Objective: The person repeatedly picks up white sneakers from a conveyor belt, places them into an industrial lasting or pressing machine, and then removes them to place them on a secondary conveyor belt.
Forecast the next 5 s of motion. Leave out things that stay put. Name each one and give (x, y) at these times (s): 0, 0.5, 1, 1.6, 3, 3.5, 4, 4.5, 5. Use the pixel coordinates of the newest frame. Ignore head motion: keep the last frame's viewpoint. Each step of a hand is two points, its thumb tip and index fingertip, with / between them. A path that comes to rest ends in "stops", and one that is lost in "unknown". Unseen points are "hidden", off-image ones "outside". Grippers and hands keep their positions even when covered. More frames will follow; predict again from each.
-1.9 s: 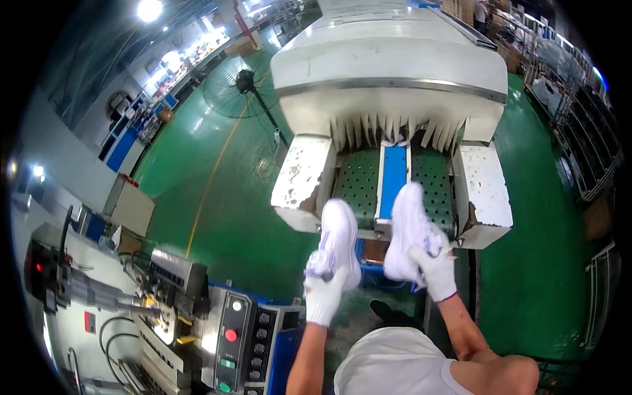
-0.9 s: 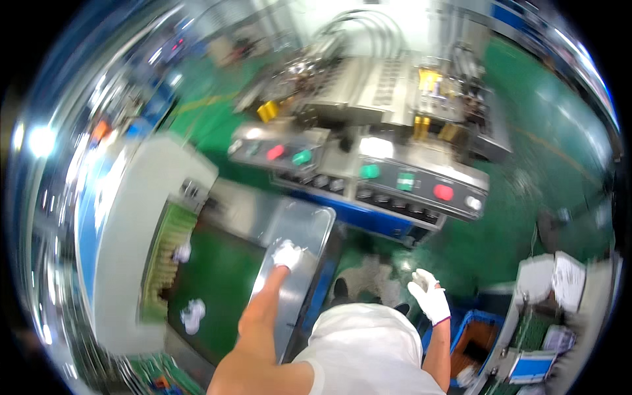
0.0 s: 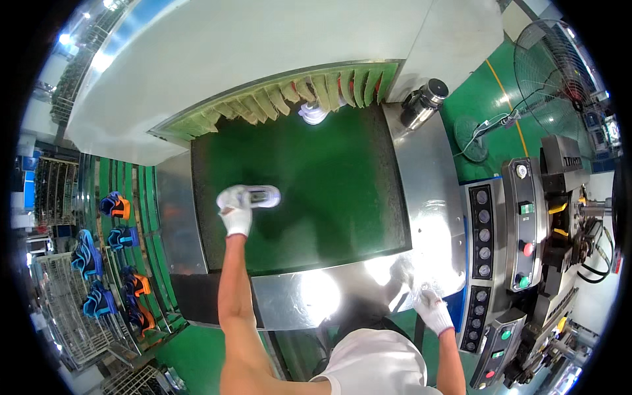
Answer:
white sneaker: (249, 197) (486, 297) (495, 394) outside (547, 331) stops
white sneaker: hidden hidden (546, 346) (542, 329) (440, 276) stops
white sneaker: (315, 112) (315, 112) (315, 112) (315, 112) (315, 112) (330, 105) (356, 198) (461, 312) (558, 330)
left hand: (247, 194)/(242, 191) (465, 312)/(476, 298) (534, 342)/(544, 333) (542, 323)/(543, 313) (419, 285)/(422, 261) (330, 95)/(321, 79) (354, 208)/(348, 190) (434, 292)/(446, 278) (527, 265)/(537, 244)
right hand: (415, 304)/(424, 292) (445, 307)/(451, 294) (476, 392)/(479, 384) outside/(476, 394) (474, 321)/(501, 313) (433, 362)/(449, 356) (423, 338)/(437, 329) (464, 313)/(442, 296) (538, 352)/(546, 310)

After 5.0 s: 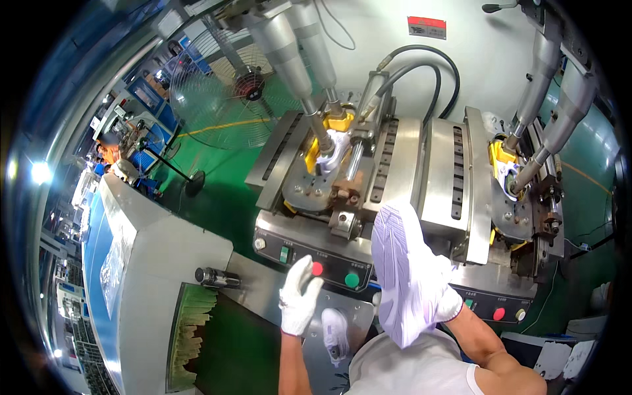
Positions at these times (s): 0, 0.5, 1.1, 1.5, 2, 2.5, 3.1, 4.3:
white sneaker: (408, 276) (416, 247) (429, 261) (342, 187) (363, 158) (335, 165) (334, 166) hidden
white sneaker: (334, 151) (334, 151) (335, 153) (280, 239) (304, 340) (310, 351) (311, 335) outside
left hand: (320, 281)/(308, 259) (329, 178)/(325, 160) (340, 150)/(325, 133) (283, 258)/(260, 238) (319, 348)/(301, 343) (328, 354)/(310, 355) (328, 345)/(320, 339) outside/(526, 393)
right hand: (433, 310)/(393, 267) (426, 288)/(401, 251) (433, 295)/(438, 266) (353, 195)/(360, 178) (355, 158)/(363, 151) (324, 157)/(325, 151) (352, 332)/(357, 306) unknown

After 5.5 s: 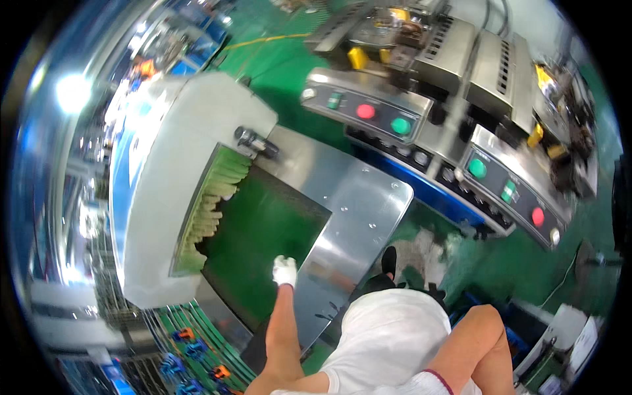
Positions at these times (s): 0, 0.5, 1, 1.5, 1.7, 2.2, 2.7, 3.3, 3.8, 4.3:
white sneaker: (534, 105) (534, 105) (534, 105) (534, 105) (534, 105) (534, 105) (524, 111) (502, 126) (355, 214) (366, 203)
white sneaker: hidden hidden hidden (277, 230) (313, 233) (493, 194) (544, 252) (537, 116) (532, 117) (546, 113)
left hand: (290, 260)/(282, 258) (252, 212)/(245, 205) (232, 198)/(227, 195) (282, 235)/(273, 231) (307, 241)/(300, 231) (487, 153)/(484, 130) (531, 118)/(515, 104) (485, 145)/(479, 118) (364, 219)/(338, 215) (381, 215)/(363, 197)
right hand: (412, 330)/(420, 315) (344, 267)/(354, 254) (267, 220)/(279, 213) (352, 240)/(363, 229) (352, 231)/(364, 228) (506, 235)/(499, 187) (535, 285)/(540, 260) (541, 121)/(540, 118) (524, 115)/(527, 113) (469, 194)/(478, 160)

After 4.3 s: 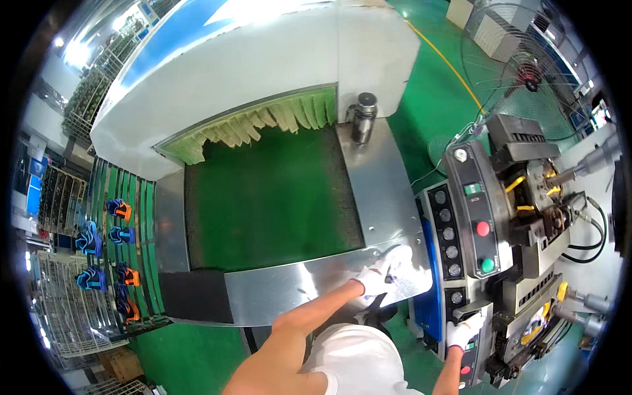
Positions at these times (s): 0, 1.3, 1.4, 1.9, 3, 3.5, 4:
white sneaker: (397, 269) (389, 268) (389, 268) (389, 268) (389, 268) (391, 264) (427, 352)
white sneaker: (589, 224) (589, 224) (589, 224) (589, 224) (497, 215) (369, 256) (440, 326)
left hand: (397, 286)/(394, 257) (312, 230)/(310, 211) (346, 230)/(346, 210) (515, 201)/(523, 187) (433, 215)/(432, 188) (361, 277)/(353, 257) (416, 333)/(419, 310)
right hand: (455, 323)/(482, 311) (386, 288)/(406, 278) (396, 296)/(416, 285) (479, 331)/(493, 303) (447, 301)/(450, 286) (374, 270)/(395, 265) (421, 360)/(428, 358)

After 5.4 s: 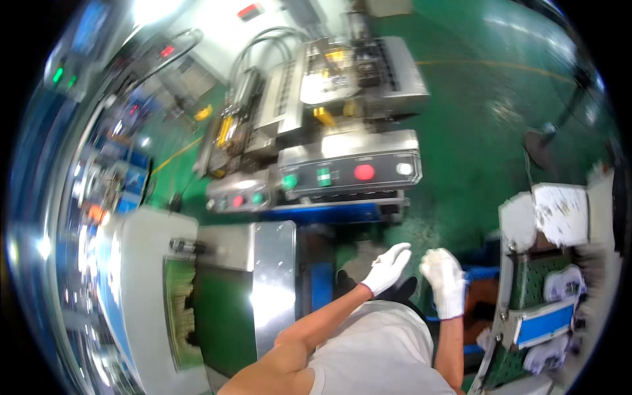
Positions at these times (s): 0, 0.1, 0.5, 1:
left hand: (406, 253)/(407, 247) (371, 249)/(375, 243) (301, 242)/(308, 244) (273, 264)/(278, 263)
right hand: (445, 262)/(439, 251) (396, 242)/(379, 246) (300, 234)/(298, 243) (248, 267)/(246, 272)

